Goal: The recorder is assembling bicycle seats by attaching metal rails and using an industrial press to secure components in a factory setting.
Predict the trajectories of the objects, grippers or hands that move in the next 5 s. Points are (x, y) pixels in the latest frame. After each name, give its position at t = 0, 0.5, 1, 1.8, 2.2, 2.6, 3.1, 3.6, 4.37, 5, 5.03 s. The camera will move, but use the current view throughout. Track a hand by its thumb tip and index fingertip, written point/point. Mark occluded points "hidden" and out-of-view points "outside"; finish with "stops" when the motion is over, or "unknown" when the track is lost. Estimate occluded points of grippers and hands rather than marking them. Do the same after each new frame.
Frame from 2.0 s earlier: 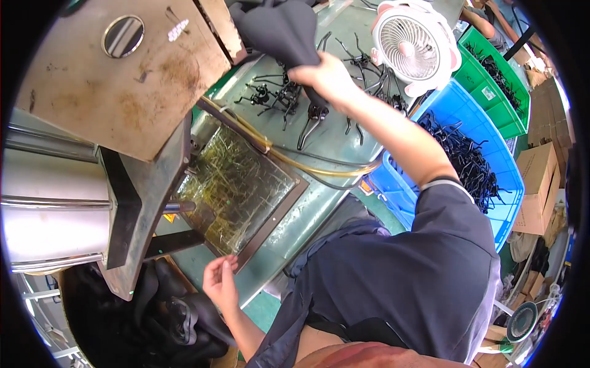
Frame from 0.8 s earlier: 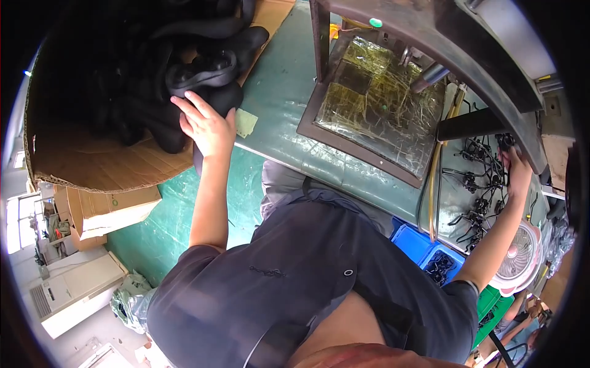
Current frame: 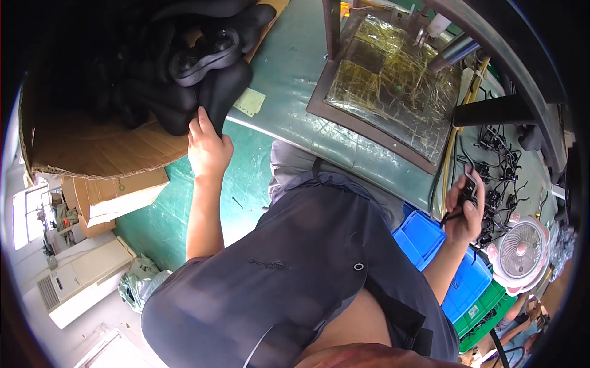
black bicycle seat: (224, 88) (315, 101) (326, 137) (345, 180) (348, 180) (380, 137) (399, 83) (397, 85) (514, 147) (539, 144) (539, 144)
black metal seat rail with clamp: (466, 195) (452, 172) (427, 187) (371, 201) (362, 200) (392, 122) (414, 65) (414, 69) hidden hidden hidden
black bicycle seat: (206, 57) (206, 57) (206, 57) (206, 57) (206, 57) (206, 57) (206, 57) (206, 57) (206, 57) (220, 59) (221, 59)
black metal seat rail with clamp: hidden hidden hidden hidden hidden hidden hidden hidden (502, 126) (489, 110) (489, 110)
left hand: (216, 140)/(197, 110) (346, 182)/(360, 176) (309, 118)/(313, 95) (335, 148)/(350, 146) (348, 153)/(359, 149) (357, 112)/(361, 107) (396, 80)/(380, 81) (400, 87)/(396, 62) (348, 101)/(355, 91) (243, 77)/(217, 60) (242, 77)/(216, 61)
right hand: (469, 205)/(468, 167) (445, 189)/(452, 151) (409, 190)/(432, 155) (368, 210)/(359, 178) (362, 204)/(350, 178) (402, 147)/(435, 109) (406, 92)/(418, 78) (409, 87)/(438, 81) (487, 163)/(496, 163) (467, 122)/(480, 121) (467, 124)/(479, 122)

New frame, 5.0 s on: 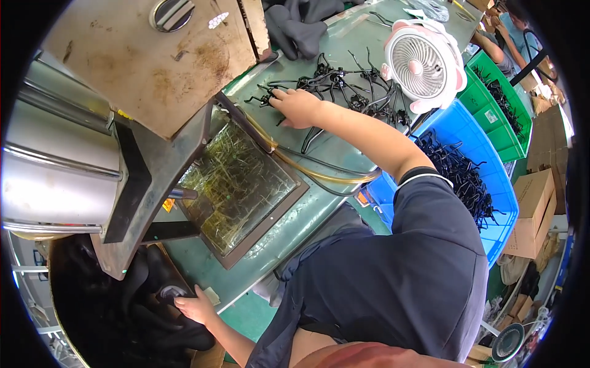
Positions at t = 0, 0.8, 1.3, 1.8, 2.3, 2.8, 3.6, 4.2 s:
black bicycle seat: (172, 295) (218, 269) (226, 273) (261, 270) (267, 274) (270, 274) (271, 270) (228, 213)
black metal seat rail with clamp: (267, 97) (318, 144) (326, 149) (270, 265) (271, 273) (271, 281) (277, 276) (220, 196)
left hand: (193, 288)/(173, 297) (247, 291)/(242, 283) (229, 292)/(219, 288) (245, 280)/(244, 259) (247, 277)/(253, 257) (253, 275)/(259, 257) (253, 268)/(254, 253) (211, 223)/(212, 217)
right hand: (278, 124)/(280, 108) (301, 133)/(312, 137) (323, 155)/(317, 135) (291, 265)/(256, 251) (297, 272)/(262, 265) (299, 275)/(266, 277) (294, 273)/(263, 276) (239, 211)/(234, 184)

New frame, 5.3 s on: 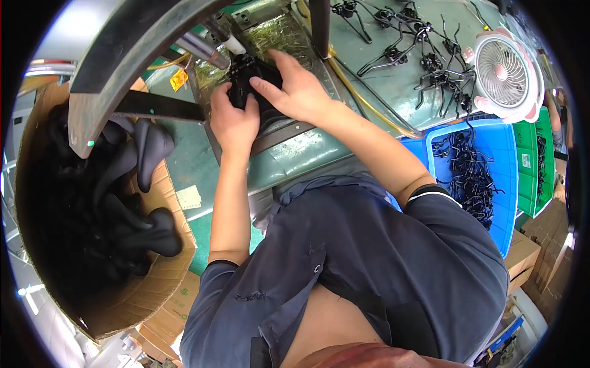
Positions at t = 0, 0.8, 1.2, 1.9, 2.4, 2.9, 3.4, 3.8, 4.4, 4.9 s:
black bicycle seat: (152, 149) (152, 149) (152, 149) (153, 139) (160, 142) (211, 166) (242, 172) (286, 177) (286, 186) (290, 189)
black metal seat rail with clamp: (348, 13) (348, 13) (345, 6) (408, 80) (368, 106) (319, 112) (304, 156) (313, 176) (320, 182) (317, 191)
left hand: (248, 94)/(225, 84) (252, 148)/(253, 134) (166, 155)/(157, 147) (170, 148)/(137, 142) (177, 162)/(152, 170) (240, 165)/(255, 158) (218, 168)/(203, 146) (253, 173)/(250, 159) (246, 185)/(264, 160) (249, 189)/(269, 164)
right hand: (257, 83)/(273, 51) outside (334, 19)/(339, 5) (412, 60)/(389, 50) (376, 104)/(350, 84) (319, 139)/(305, 96) (300, 171)/(271, 140) (315, 189)/(279, 168) (322, 195)/(284, 176) (319, 200)/(279, 185)

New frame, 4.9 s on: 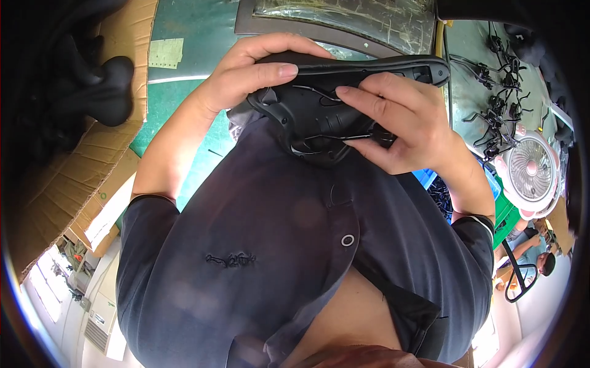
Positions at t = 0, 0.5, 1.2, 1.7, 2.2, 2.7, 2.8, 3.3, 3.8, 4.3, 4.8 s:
black bicycle seat: (330, 103) (333, 111) (335, 108) (349, 0) outside outside outside (520, 59) hidden hidden hidden
black metal seat rail with clamp: (369, 129) (351, 136) (351, 138) outside outside outside outside hidden hidden hidden hidden
black bicycle seat: hidden hidden hidden (74, 59) (74, 59) (74, 59) (74, 59) (74, 59) (74, 59) (76, 55) (222, 13)
left hand: (288, 72)/(321, 57) (294, 75)/(328, 61) (314, 83)/(344, 63) outside outside outside outside outside (113, 63)/(82, 64) (86, 57)/(68, 62) (251, 58)/(258, 48)
right hand: (362, 139)/(344, 95) (358, 145)/(333, 114) (361, 140)/(336, 111) (374, 8)/outside outside outside (412, 16)/outside (482, 63)/(506, 73) unknown

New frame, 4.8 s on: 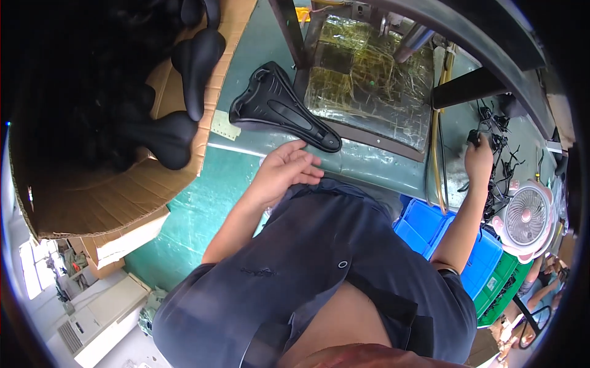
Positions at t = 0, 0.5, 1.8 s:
black bicycle seat: (279, 107) (285, 132) (347, 188)
black metal seat rail with clamp: (477, 140) (459, 144) (382, 203)
left hand: (296, 148)/(301, 140) (272, 111)/(274, 77) (326, 159)/(344, 151)
right hand: (471, 144)/(482, 133) (454, 139)/(473, 130) (375, 212)/(371, 181)

